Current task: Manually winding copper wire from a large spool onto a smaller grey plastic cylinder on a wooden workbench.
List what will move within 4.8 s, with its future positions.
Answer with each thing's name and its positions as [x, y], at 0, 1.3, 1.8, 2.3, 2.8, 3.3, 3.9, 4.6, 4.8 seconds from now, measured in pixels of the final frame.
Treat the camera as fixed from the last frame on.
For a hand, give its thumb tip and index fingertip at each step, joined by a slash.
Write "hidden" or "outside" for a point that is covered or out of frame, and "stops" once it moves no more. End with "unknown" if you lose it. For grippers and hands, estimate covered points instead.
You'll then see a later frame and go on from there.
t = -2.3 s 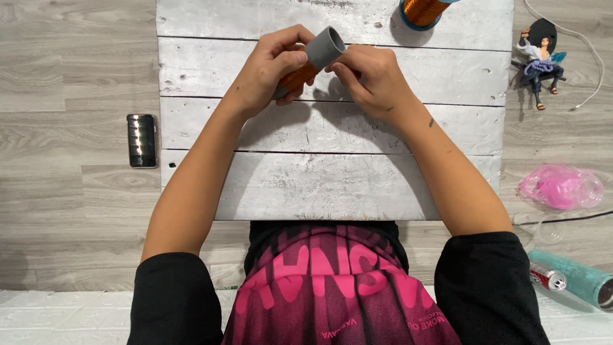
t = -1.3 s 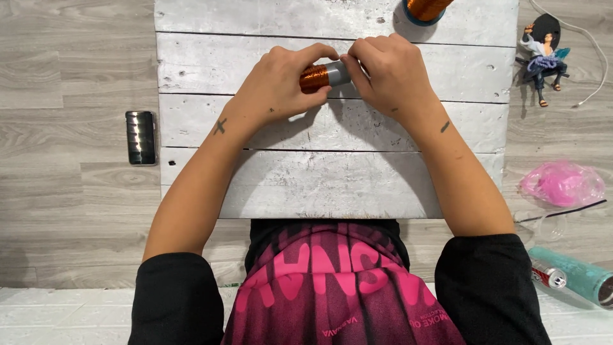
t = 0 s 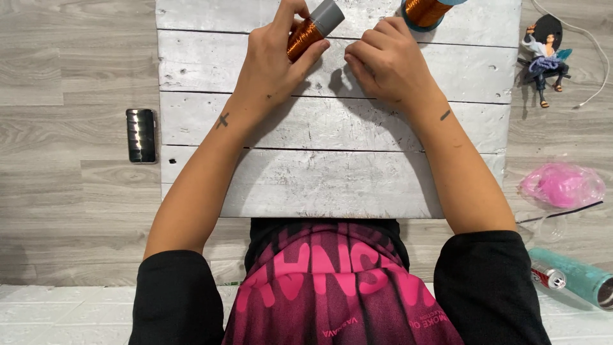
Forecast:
grey plastic cylinder wound with copper wire: [306, 36] [311, 40] [329, 73] [327, 68] [319, 39] [316, 31] [320, 78] [322, 74] [325, 68]
left hand: [328, 43]/[307, 25] [322, 42]/[313, 30] [345, 78]/[335, 64] [334, 79]/[330, 61] [330, 47]/[328, 26] [332, 35]/[328, 9] [331, 89]/[333, 73] [324, 84]/[320, 66] [328, 78]/[336, 49]
right hand: [348, 51]/[353, 56] [343, 54]/[345, 57] [361, 53]/[361, 55] [356, 43]/[375, 55] [342, 57]/[350, 68] [349, 49]/[346, 57] [352, 48]/[350, 54] [354, 48]/[356, 56] [353, 45]/[356, 51]

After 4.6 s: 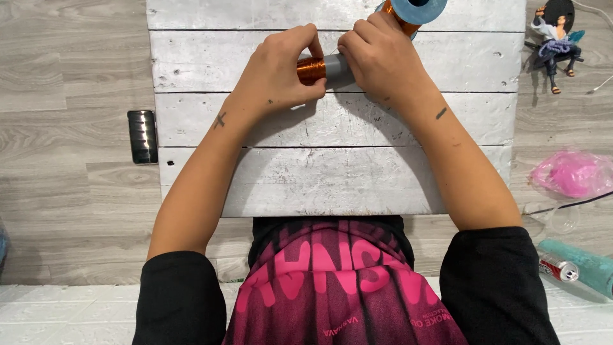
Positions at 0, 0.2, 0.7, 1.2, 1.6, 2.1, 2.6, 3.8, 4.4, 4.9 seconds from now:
grey plastic cylinder wound with copper wire: [314, 70] [317, 63] [295, 31] [294, 33] [300, 36] [299, 36] [315, 84] [258, 267] [244, 295] [231, 147]
large blue spool of copper wire: [406, 16] [406, 16] [406, 16] [406, 16] [406, 16] [406, 16] [391, 24] [410, 27] [460, 2] outside
left hand: [317, 80]/[312, 62] [321, 74]/[328, 43] [299, 37]/outside [304, 36]/[294, 19] [312, 42]/[304, 20] [315, 33]/[309, 21] [331, 97]/[330, 77] [258, 305]/[276, 284] [233, 335]/[263, 319] [229, 169]/[260, 152]
right hand: [348, 40]/[351, 49] [347, 38]/[350, 44] [331, 61]/[331, 52] [329, 48]/[324, 49] [333, 46]/[330, 60] [335, 45]/[326, 52] [333, 51]/[329, 50] [339, 53]/[337, 50] [383, 17]/[382, 18] [384, 67]/outside

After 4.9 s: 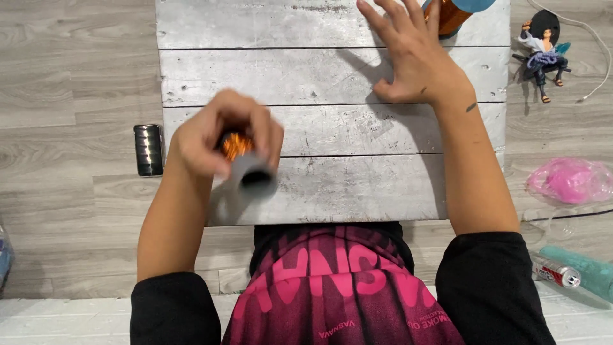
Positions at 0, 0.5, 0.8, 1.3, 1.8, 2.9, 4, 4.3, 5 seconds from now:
grey plastic cylinder wound with copper wire: [240, 153] [300, 73] [297, 82] [279, 78] [279, 75] [297, 106] [285, 67] [284, 66] [287, 77]
left hand: [238, 173]/[266, 158] [310, 59]/[311, 59] [303, 63]/[308, 62] [280, 53]/[289, 63] [280, 50]/[289, 58] [305, 117]/[308, 91] [295, 74]/[290, 56] [290, 64]/[286, 54] [298, 68]/[292, 62]
right hand: [378, 81]/[361, 4] [298, 99]/[297, 43] [302, 96]/[289, 65] [310, 100]/[301, 41] [312, 81]/[301, 73] [320, 85]/[346, 94] [312, 92]/[308, 94] [314, 88]/[311, 88] [326, 72]/[324, 85]

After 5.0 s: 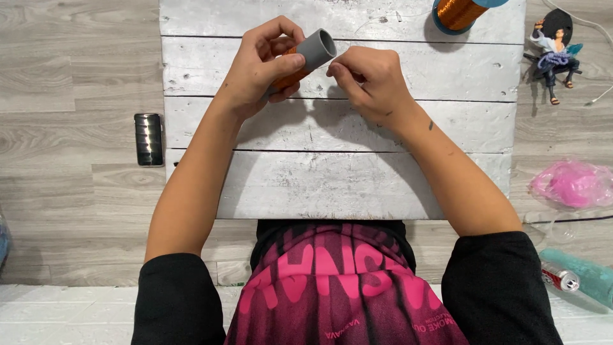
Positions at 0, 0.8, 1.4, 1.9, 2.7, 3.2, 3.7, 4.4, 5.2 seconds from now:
grey plastic cylinder wound with copper wire: [295, 67] [299, 75] [303, 73] [303, 76] [316, 83] [302, 53] [296, 47] [316, 99] [312, 50]
left hand: [307, 58]/[301, 51] [304, 66]/[317, 57] [315, 68]/[316, 60] [308, 54]/[318, 63] [324, 90]/[332, 72] [318, 59]/[314, 34] [312, 49]/[307, 30] [325, 109]/[325, 100] [328, 51]/[325, 22]
right hand: [336, 63]/[333, 77] [327, 66]/[341, 81] [328, 64]/[342, 76] [326, 64]/[338, 71] [339, 60]/[348, 66] [332, 66]/[330, 65] [338, 59]/[330, 65] [342, 64]/[365, 64] [352, 52]/[347, 55]

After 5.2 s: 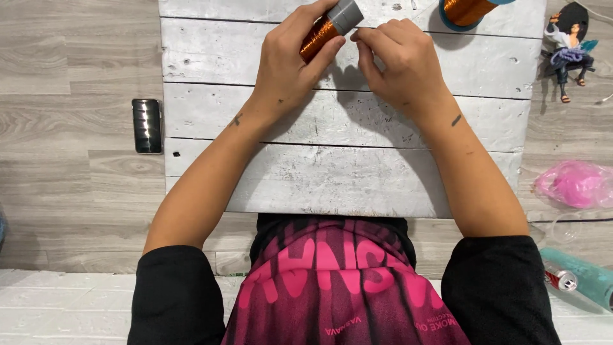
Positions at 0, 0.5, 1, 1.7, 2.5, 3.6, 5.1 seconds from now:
grey plastic cylinder wound with copper wire: [322, 36] [335, 70] [340, 82] [329, 67] [330, 56] [330, 28] [440, 42]
left hand: [340, 38]/[338, 6] [351, 85]/[365, 56] [365, 96]/[364, 77] [343, 77]/[345, 59] [332, 44]/[344, 32] [349, 26]/outside [421, 54]/[424, 32]
right hand: [364, 39]/[358, 43] [380, 43]/[356, 49] [366, 59]/[358, 51] [374, 49]/[362, 54] [366, 40]/[366, 53] [373, 24]/[364, 16] [433, 70]/outside

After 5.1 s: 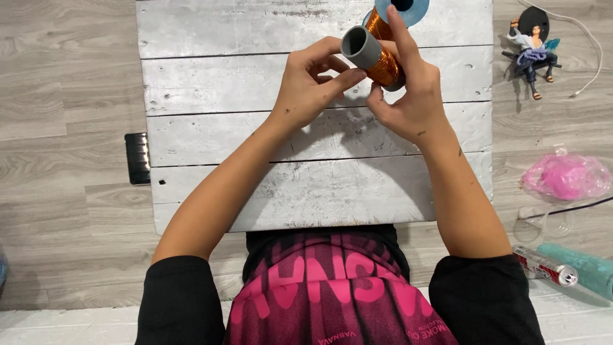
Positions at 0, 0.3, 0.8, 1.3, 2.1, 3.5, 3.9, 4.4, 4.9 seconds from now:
grey plastic cylinder wound with copper wire: [377, 62] [370, 71] [389, 78] [388, 86] [312, 77] [321, 86] stops
large blue spool of copper wire: [392, 19] [392, 19] [392, 21] [360, 22] [249, 34] stops
left hand: [362, 74]/[361, 55] [348, 76]/[362, 32] [371, 43]/[402, 2] [373, 38]/outside [294, 79]/[297, 50] [297, 75]/[304, 69] [300, 78]/[299, 87] [305, 80]/[302, 69] [308, 87]/[297, 78]
right hand: [380, 86]/[392, 16] [381, 93]/[365, 42] [378, 89]/[383, 40] [375, 90]/[380, 60] [305, 92]/[303, 59] [323, 88]/[306, 61] [318, 87]/[312, 68] [316, 88]/[320, 64] [319, 92]/[323, 71]

